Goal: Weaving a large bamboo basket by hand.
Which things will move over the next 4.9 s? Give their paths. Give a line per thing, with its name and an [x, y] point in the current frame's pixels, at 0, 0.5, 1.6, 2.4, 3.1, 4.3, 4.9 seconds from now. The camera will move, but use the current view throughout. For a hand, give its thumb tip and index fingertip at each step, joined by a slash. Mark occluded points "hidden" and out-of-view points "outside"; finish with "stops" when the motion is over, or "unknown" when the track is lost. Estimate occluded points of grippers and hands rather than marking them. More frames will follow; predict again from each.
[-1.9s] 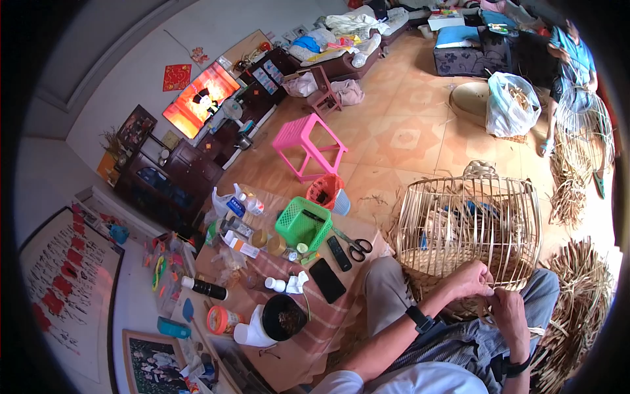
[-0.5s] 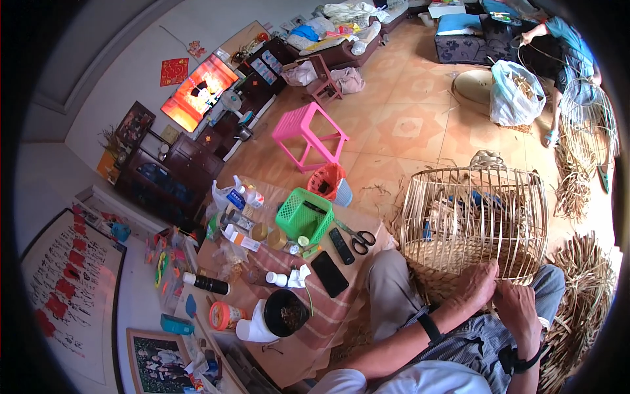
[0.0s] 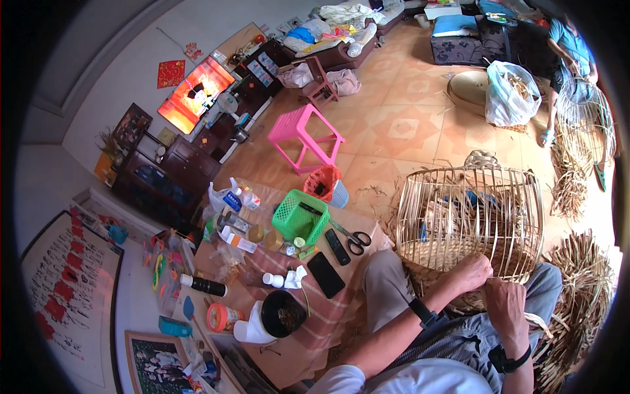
bunch of flat straw weaving strands: [532, 318] [532, 317] [489, 287] [496, 273] [497, 279] [508, 256] [513, 256]
left hand: [490, 272]/[481, 275] [485, 262]/[480, 268] [486, 257]/[480, 255] [491, 266]/[494, 245] [498, 258]/[491, 255] stops
right hand: [487, 290]/[494, 290] [488, 288]/[499, 283] [489, 292]/[494, 288] [501, 268]/[506, 248] [506, 269]/[510, 264] [523, 253]/[524, 247] [540, 249]/[533, 246]

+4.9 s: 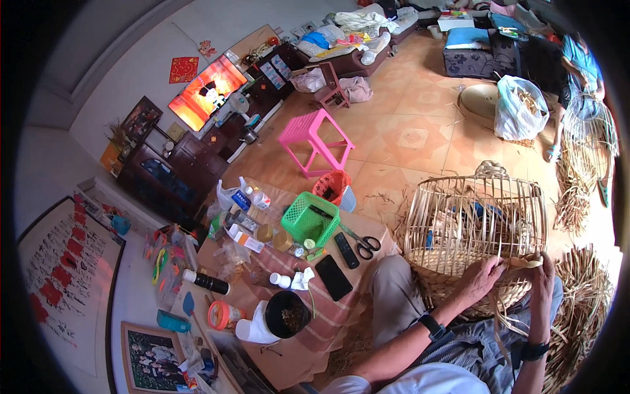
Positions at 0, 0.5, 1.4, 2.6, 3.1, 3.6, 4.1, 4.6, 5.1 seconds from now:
large half-woven bamboo basket: [475, 237] [474, 236] [476, 237] [479, 237] [479, 237] [480, 237] [482, 241] [490, 240] [485, 239]
bunch of flat straw weaving strands: [518, 264] [524, 263] [515, 256] [506, 271] [506, 273] [506, 273] [507, 278] stops
left hand: [501, 267]/[497, 263] [503, 267]/[499, 266] [499, 265]/[491, 262] [493, 290]/[493, 279] [491, 290]/[493, 278] [492, 294]/[496, 281] [509, 279]/[495, 292] [503, 268]/[474, 290] [500, 288]/[498, 289]
right hand: [544, 258]/[537, 255] [554, 241]/[559, 228] [512, 271]/[512, 262] [502, 298]/[506, 289] [501, 306]/[504, 294] [499, 308]/[502, 296] [505, 299]/[509, 290] [499, 301]/[507, 287] [500, 304]/[503, 291]

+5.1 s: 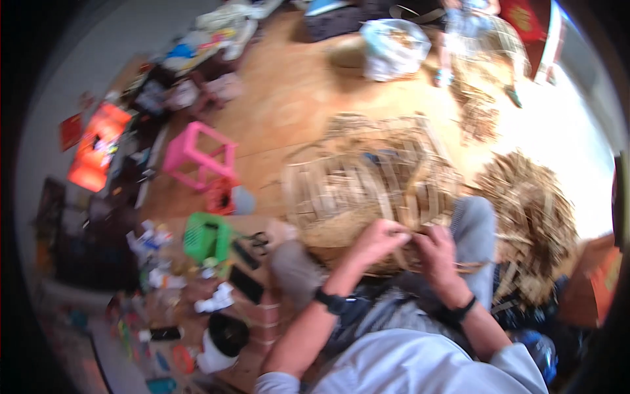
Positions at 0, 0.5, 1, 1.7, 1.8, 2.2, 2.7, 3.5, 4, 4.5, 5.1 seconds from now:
large half-woven bamboo basket: [369, 192] [362, 195] [361, 195] [362, 194] [365, 193] [365, 193] [371, 190] [370, 190] [372, 190] [373, 188] [352, 193]
bunch of flat straw weaving strands: [411, 227] [412, 220] [415, 223] [406, 229] [404, 236] [406, 232] [408, 227] [411, 250] [437, 244] [412, 239] [397, 265]
left hand: [408, 235]/[409, 235] [404, 243]/[406, 228] [405, 240]/[406, 228] [393, 251]/[382, 229] [375, 255]/[371, 236] [397, 249]/[395, 231] [397, 238]/[392, 237] [397, 237]/[392, 235] [397, 238]/[392, 236] [395, 233]/[389, 238] [379, 234]/[373, 244]
right hand: [417, 250]/[414, 236] [418, 244]/[419, 238] [421, 243]/[421, 234] [410, 246]/[416, 240] [412, 248]/[416, 245] [413, 250]/[411, 235] [401, 252]/[414, 244] [424, 283]/[431, 282] [513, 232]/[517, 234] [417, 246]/[423, 238] [394, 253]/[400, 257]

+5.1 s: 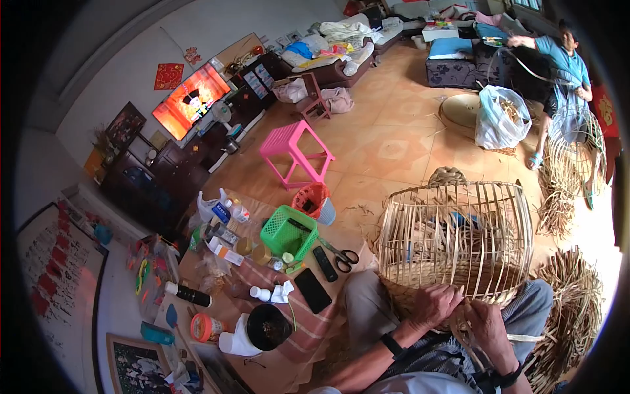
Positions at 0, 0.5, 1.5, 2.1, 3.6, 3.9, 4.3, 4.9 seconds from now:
large half-woven bamboo basket: [454, 246] [457, 250] [461, 252] [466, 250] [455, 251] [457, 251] [456, 251] [465, 253]
bunch of flat straw weaving strands: [465, 320] [452, 315] [468, 306] [477, 309] [472, 296] [463, 277] [476, 278] [474, 307]
left hand: [462, 289]/[452, 296] [450, 290]/[440, 299] [435, 274]/[441, 271] [439, 278]/[443, 273] [470, 309]/[460, 286] [466, 303]/[459, 289] [462, 308]/[460, 292] [462, 311]/[461, 293]
right hand: [468, 309]/[470, 314] [462, 312]/[470, 314] [460, 329]/[473, 319] [476, 318]/[468, 322] [474, 271]/[477, 274] [468, 279]/[471, 274] [479, 282]/[484, 267] [484, 315]/[485, 312]

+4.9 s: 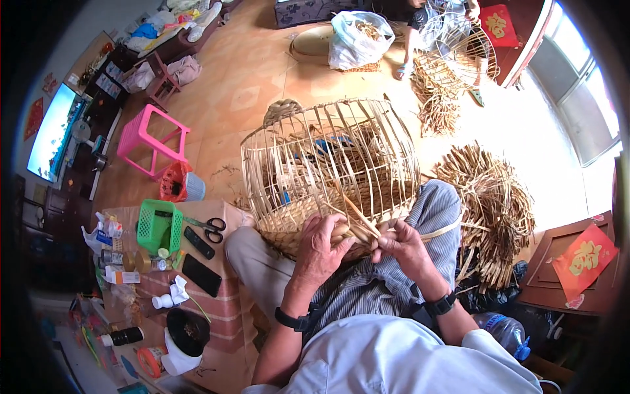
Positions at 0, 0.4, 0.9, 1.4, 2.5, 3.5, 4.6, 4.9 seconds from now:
large half-woven bamboo basket: [330, 177] [331, 174] [337, 171] [342, 169] [338, 168] [332, 174] [314, 178] [325, 177]
bunch of flat straw weaving strands: [366, 231] [364, 218] [382, 231] [384, 237] [362, 259] [385, 236] [387, 235] [396, 247]
single flat straw strand: hidden hidden hidden hidden [436, 245] hidden [428, 224] [435, 241]
left hand: [354, 240]/[343, 221] [346, 228]/[338, 220] [342, 227]/[334, 226] [332, 226]/[324, 227] [289, 218]/[285, 211] [331, 212]/[332, 208] [317, 223]/[339, 233] [361, 250]/[355, 244]
right hand: [383, 236]/[383, 232] [368, 220]/[379, 218] [431, 199]/[425, 209] [478, 241]/[476, 243] [446, 237]/[447, 230] [454, 249]/[451, 255] [465, 223]/[457, 225] [452, 253]/[452, 253]

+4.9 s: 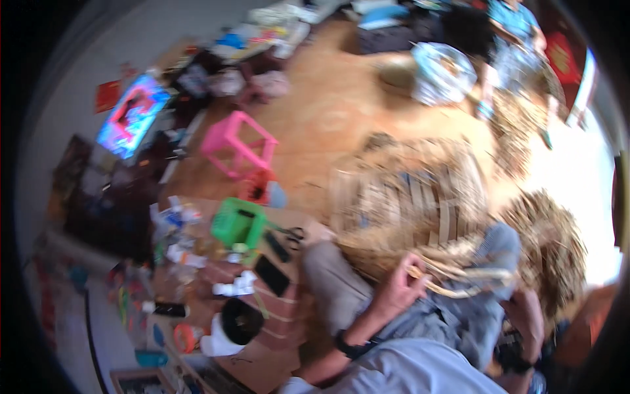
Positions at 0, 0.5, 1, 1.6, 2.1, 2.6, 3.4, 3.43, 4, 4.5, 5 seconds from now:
bunch of flat straw weaving strands: [458, 279] [445, 260] [483, 273] [481, 273] [481, 276] [479, 272] [465, 268] [465, 268] [450, 258] [452, 261] [450, 264]
single flat straw strand: [492, 281] [467, 257] hidden hidden hidden hidden hidden hidden hidden hidden hidden
left hand: [428, 278]/[423, 271] [410, 268]/[408, 257] [411, 253]/[420, 233] [414, 248]/[420, 233] [416, 247]/[419, 235] [414, 256]/[415, 250] [413, 253]/[412, 246] [414, 254]/[412, 246] [416, 252]/[421, 243] stops
right hand: [505, 294]/[504, 295] [438, 274]/[442, 265] [436, 252]/[439, 248] [431, 250]/[433, 241] [427, 247]/[428, 242] [426, 257]/[429, 250] [427, 276]/[425, 262] [428, 278]/[424, 263] [437, 273]/[438, 259] [432, 277]/[435, 267] [415, 277]/[417, 272]

